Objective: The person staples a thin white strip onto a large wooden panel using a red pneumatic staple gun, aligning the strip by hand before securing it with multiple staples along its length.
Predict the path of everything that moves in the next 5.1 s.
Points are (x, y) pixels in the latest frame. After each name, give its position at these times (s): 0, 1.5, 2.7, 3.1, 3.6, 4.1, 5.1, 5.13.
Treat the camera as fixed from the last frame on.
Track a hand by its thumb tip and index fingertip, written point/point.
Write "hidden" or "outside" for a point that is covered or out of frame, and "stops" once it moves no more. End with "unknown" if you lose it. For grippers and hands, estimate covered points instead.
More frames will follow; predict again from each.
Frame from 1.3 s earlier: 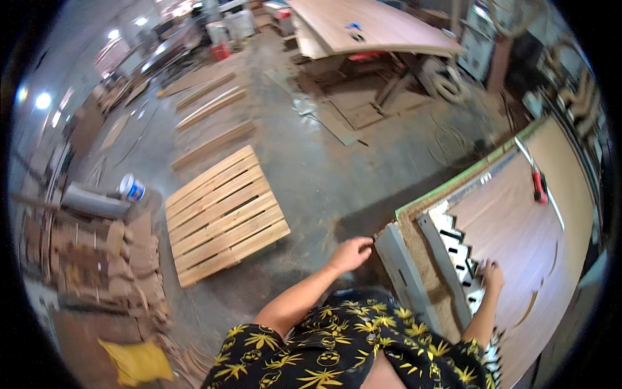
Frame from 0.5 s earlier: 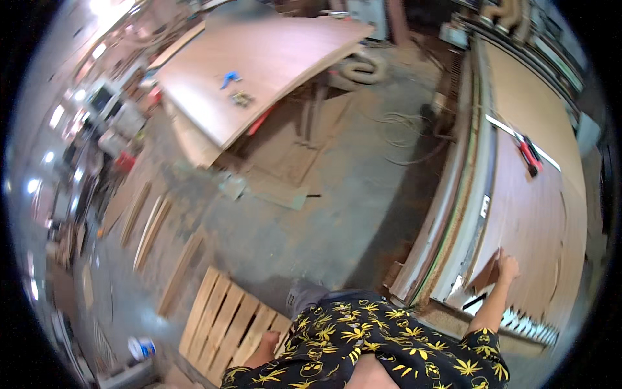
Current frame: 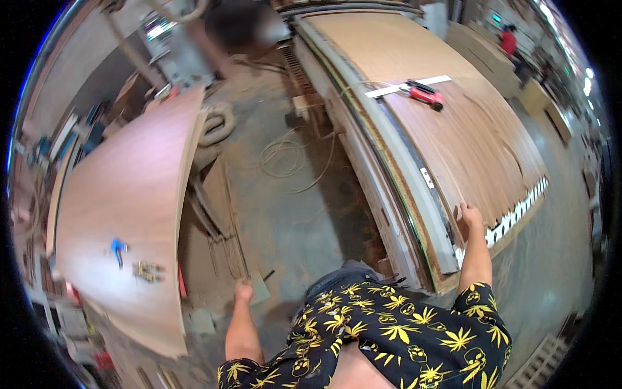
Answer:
red pneumatic staple gun: (425, 94) (425, 100) (448, 276) (512, 319) (545, 299) (561, 265) (570, 213) (570, 211)
thin white strip: (408, 86) (408, 86) (419, 100) (477, 146) (479, 209) (453, 275) (557, 277) (552, 277)
translucent air hose: (316, 122) (373, 108) (365, 209) (460, 234) (475, 262) (478, 262) (531, 256) (531, 254)
left hand: (250, 282)/(245, 280) (373, 96)/(371, 97) (416, 127)/(414, 126) (473, 187)/(472, 177) (469, 222)/(465, 218) (449, 238)/(446, 241) (521, 237)/(520, 239) (514, 235)/(513, 238)
right hand: (462, 202)/(468, 206) (425, 115)/(428, 121) (416, 323)/(410, 320) (487, 341)/(484, 338) (529, 298)/(527, 299) (549, 263)/(548, 265) (563, 219)/(563, 221) (563, 217)/(564, 219)

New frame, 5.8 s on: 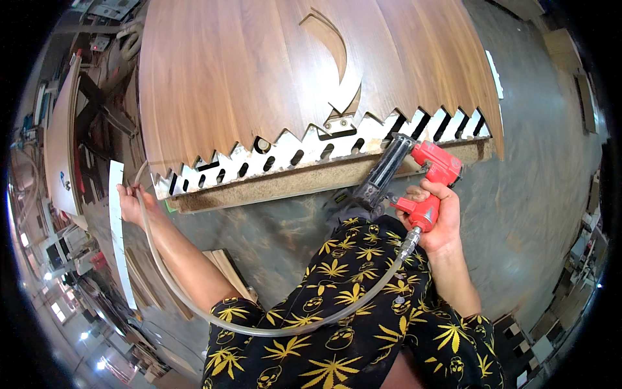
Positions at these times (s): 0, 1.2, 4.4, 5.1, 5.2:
red pneumatic staple gun: (413, 180) (582, 231) hidden hidden hidden
thin white strip: (118, 238) (155, 125) outside outside outside
translucent air hose: (238, 329) (547, 210) hidden outside outside
left hand: (117, 186)/(124, 186) (278, 35)/(249, 43) (481, 15)/(472, 12) (441, 35)/(437, 36) (410, 33)/(407, 36)
right hand: (429, 182)/(433, 192) (579, 239)/(582, 229) unknown

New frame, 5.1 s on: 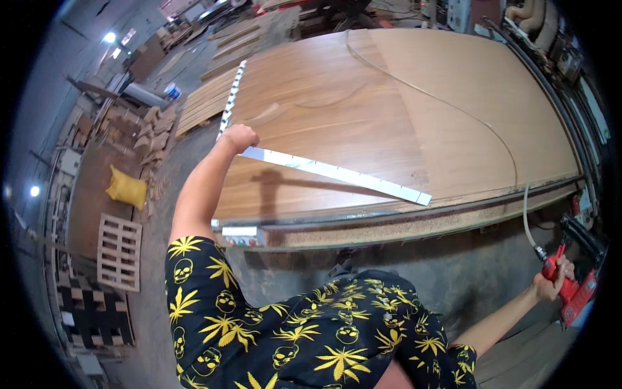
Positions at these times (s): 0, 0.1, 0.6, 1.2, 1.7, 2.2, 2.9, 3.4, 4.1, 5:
red pneumatic staple gun: (575, 275) (569, 289) (552, 345) (569, 271) (574, 257) (573, 242) (574, 256) (571, 252) (574, 249) (573, 255)
thin white strip: (335, 173) (337, 169) (359, 184) (351, 175) (342, 183) (320, 212) (410, 188) (343, 186) (344, 195) (345, 191)
translucent air hose: (476, 119) (475, 118) (476, 137) (471, 123) (479, 123) (475, 120) (484, 126) (485, 123) (478, 106) (480, 118)
left hand: (248, 146)/(251, 148) (255, 134)/(258, 136) (295, 131)/(297, 130) (389, 229)/(389, 225) (390, 231)/(388, 227) (336, 285)/(333, 275) (363, 274)/(367, 260) (350, 268)/(349, 255) stops
right hand: (561, 264)/(563, 272) (556, 281)/(557, 289) (545, 336)/(542, 343) (564, 274)/(562, 282) (570, 258)/(571, 259) (567, 245)/(567, 245) (566, 258)/(570, 250) (564, 253)/(562, 259) (567, 253)/(567, 252) (567, 258)/(567, 264)

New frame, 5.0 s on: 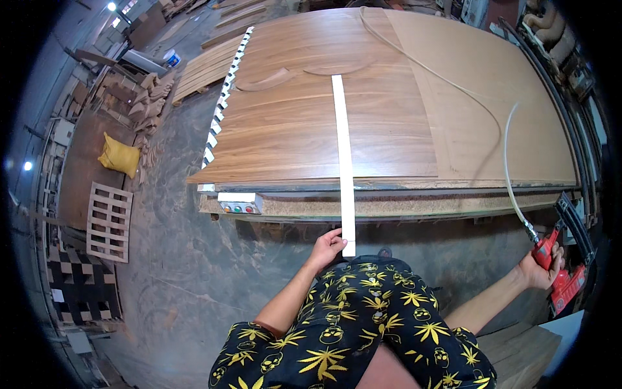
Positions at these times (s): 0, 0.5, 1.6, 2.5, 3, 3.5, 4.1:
red pneumatic staple gun: (564, 255) (566, 255) (567, 262) (564, 244) (562, 246) (568, 261) (570, 244)
thin white strip: (345, 163) (347, 162) (347, 162) (348, 165) (333, 123) (349, 98) (349, 106)
translucent air hose: (486, 109) (485, 107) (484, 101) (491, 105) (489, 96) (489, 97) (493, 93)
left hand: (347, 241)/(346, 230) (335, 183)/(330, 162) (332, 202)/(329, 194) (345, 225)/(347, 223) (340, 203)/(339, 194) (353, 147)/(351, 145) (351, 184)/(350, 145)

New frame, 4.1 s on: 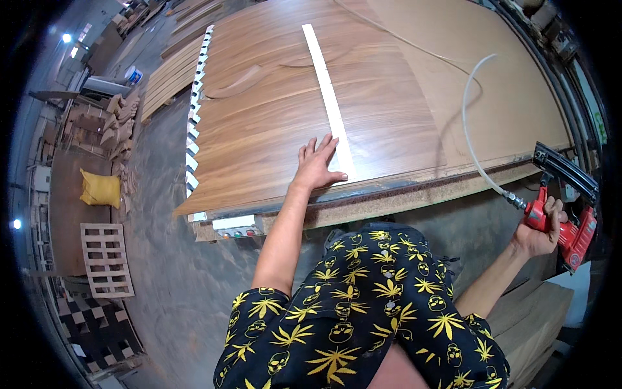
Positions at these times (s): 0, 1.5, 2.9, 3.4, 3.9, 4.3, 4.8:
red pneumatic staple gun: (564, 209) (564, 206) (561, 201) (560, 197) (439, 154) (396, 174) (390, 172)
translucent air hose: (476, 73) (484, 59) (481, 56) (488, 62) (482, 96) (457, 78) (457, 75)
left hand: (344, 176)/(337, 139) (349, 196)/(346, 151) (351, 193)/(348, 149) unknown
right hand: (555, 213)/(555, 222) (553, 208)/(553, 217) (550, 204)/(551, 213) (545, 200)/(550, 204) (443, 175)/(445, 163) (391, 175)/(403, 184) (388, 175)/(397, 183)

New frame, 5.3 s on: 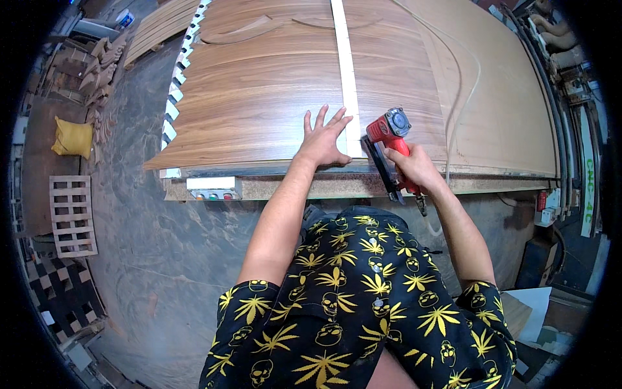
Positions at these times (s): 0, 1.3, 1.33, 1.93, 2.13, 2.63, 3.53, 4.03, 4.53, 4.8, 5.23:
red pneumatic staple gun: (391, 150) (389, 150) (389, 150) (388, 150) (388, 150) (388, 149) (388, 150) (388, 149) (389, 148) (392, 129) (388, 125)
right hand: (388, 151)/(395, 160) (388, 150)/(393, 160) (388, 150)/(393, 160) (386, 152)/(393, 163) (386, 151)/(392, 161) (388, 151)/(393, 161) (388, 151)/(393, 161) (388, 151)/(393, 161) (390, 149)/(397, 159) (391, 130)/(395, 141) (387, 125)/(390, 137)

